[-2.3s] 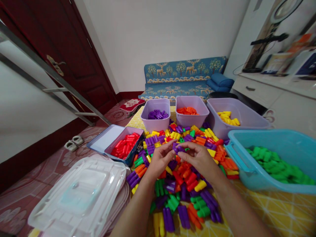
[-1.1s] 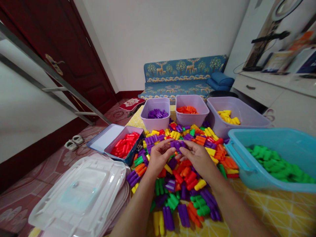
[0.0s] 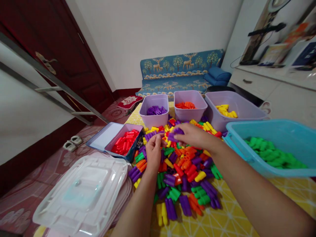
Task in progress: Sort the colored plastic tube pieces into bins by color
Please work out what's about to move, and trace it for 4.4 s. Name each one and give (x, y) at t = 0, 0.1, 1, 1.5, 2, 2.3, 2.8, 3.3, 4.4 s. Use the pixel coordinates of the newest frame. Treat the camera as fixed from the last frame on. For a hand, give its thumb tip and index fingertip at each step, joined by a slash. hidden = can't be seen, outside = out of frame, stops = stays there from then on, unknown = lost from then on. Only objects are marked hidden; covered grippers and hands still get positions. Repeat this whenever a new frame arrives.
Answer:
purple tube pieces: (176, 134) (173, 113) hidden hidden hidden hidden hidden hidden hidden
left hand: (160, 135)/(164, 135) (160, 136)/(165, 135) (172, 143)/(172, 145) (180, 149)/(178, 137) (173, 143)/(174, 135) (171, 141)/(173, 137) (172, 143)/(174, 139) (172, 142)/(172, 136) (173, 146)/(171, 135)
right hand: (174, 135)/(170, 133) (171, 117)/(168, 111) (197, 155)/(192, 149) (181, 147)/(178, 139) (178, 146)/(175, 140) (182, 140)/(182, 137) (183, 142)/(182, 138) (186, 148)/(184, 145) (180, 145)/(175, 137)

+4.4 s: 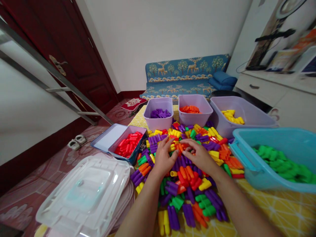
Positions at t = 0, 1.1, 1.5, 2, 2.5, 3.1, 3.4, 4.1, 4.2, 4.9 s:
purple tube piece: hidden hidden (183, 140) (179, 144) (163, 129) hidden hidden hidden hidden hidden
purple tube piece: hidden hidden hidden hidden hidden hidden hidden (174, 145) (173, 146) (171, 130)
left hand: (177, 151)/(175, 139) (177, 151)/(178, 144) (177, 152)/(176, 140) (178, 148)/(178, 143) (167, 131)/(163, 128) (159, 137)/(161, 128) (164, 144)/(165, 134) (179, 146)/(180, 136) (180, 147)/(181, 137) (171, 132)/(168, 129)
right hand: (184, 150)/(180, 142) (183, 151)/(183, 142) (184, 146)/(184, 138) (182, 147)/(180, 140) (182, 146)/(182, 139) (183, 146)/(182, 140) (185, 146)/(185, 137) (184, 146)/(183, 138) (184, 147)/(183, 140) (188, 142)/(187, 139)

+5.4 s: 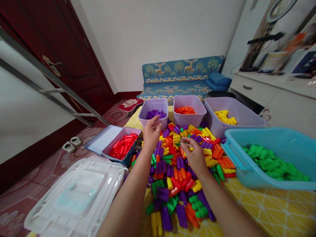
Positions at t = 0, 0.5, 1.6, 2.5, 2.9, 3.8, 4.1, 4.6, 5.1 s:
orange tube piece: hidden hidden hidden hidden (175, 146) (184, 149) (193, 124) hidden hidden
orange tube piece: hidden hidden hidden hidden hidden hidden (177, 156) (178, 157) (181, 146)
left hand: (160, 125)/(159, 118) (173, 156)/(171, 144) (172, 143)/(173, 142) (174, 146)/(175, 144) (176, 149)/(174, 139) (167, 143)/(167, 141) (168, 143)/(168, 141) (167, 141)/(169, 142) (170, 143)/(171, 142)
right hand: (182, 143)/(181, 140) (181, 155)/(182, 142) (185, 141)/(182, 142) (187, 159)/(185, 147) (176, 150)/(173, 140) (185, 151)/(182, 147) (194, 138)/(195, 130) (180, 163)/(175, 152) (183, 142)/(181, 142)

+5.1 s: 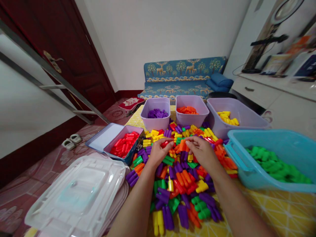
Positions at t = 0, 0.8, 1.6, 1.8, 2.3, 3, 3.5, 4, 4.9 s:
green tube piece: hidden hidden hidden hidden (185, 149) (184, 148) (181, 149) (187, 140) hidden
left hand: (173, 143)/(174, 141) (170, 141)/(171, 143) (176, 152)/(176, 146) (175, 152)/(176, 143) (176, 151)/(176, 138) (178, 152)/(179, 143) (175, 147)/(175, 138) (177, 145)/(177, 140) (174, 144)/(166, 138)
right hand: (187, 142)/(184, 142) (189, 152)/(188, 153) (185, 155)/(180, 142) (185, 154)/(177, 142) (184, 150)/(182, 138) (182, 151)/(179, 146) (182, 152)/(179, 147) (189, 142)/(186, 138) (188, 145)/(190, 143)

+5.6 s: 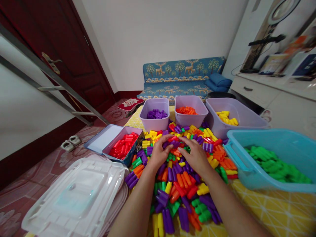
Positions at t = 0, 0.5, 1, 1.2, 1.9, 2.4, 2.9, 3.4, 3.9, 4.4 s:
purple tube piece: (175, 141) (176, 142) (166, 132) (160, 114) hidden hidden hidden hidden hidden hidden
left hand: (173, 145)/(173, 137) (176, 145)/(176, 140) (167, 134)/(165, 130) (159, 117)/(157, 113) (161, 163)/(157, 147) (182, 158)/(180, 140) (145, 149)/(145, 141) (143, 154)/(144, 147) (153, 158)/(149, 150) (185, 159)/(179, 143)
right hand: (181, 148)/(178, 137) (180, 146)/(178, 140) (182, 144)/(181, 139) (183, 143)/(181, 139) (185, 143)/(183, 140) (183, 145)/(182, 140) (166, 157)/(161, 154) (146, 183)/(143, 172) (210, 181)/(211, 163) (202, 189)/(205, 164)

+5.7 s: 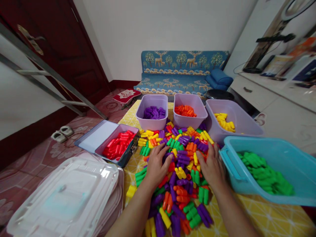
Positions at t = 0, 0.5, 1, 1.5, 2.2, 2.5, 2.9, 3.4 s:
purple tube piece: hidden hidden hidden hidden hidden hidden (177, 160) (173, 146)
left hand: (171, 155)/(171, 147) (177, 160)/(174, 145) (177, 146)/(174, 135) (174, 144)/(175, 140) (165, 128)/(162, 121) (167, 121)/(165, 110) (170, 161)/(173, 147) (175, 146)/(176, 141)
right hand: (198, 151)/(209, 141) (185, 159)/(187, 147) (185, 143)/(184, 132) (181, 144)/(182, 141) (184, 143)/(182, 141) (184, 143)/(182, 141) (181, 161)/(178, 153) (179, 149)/(177, 148)

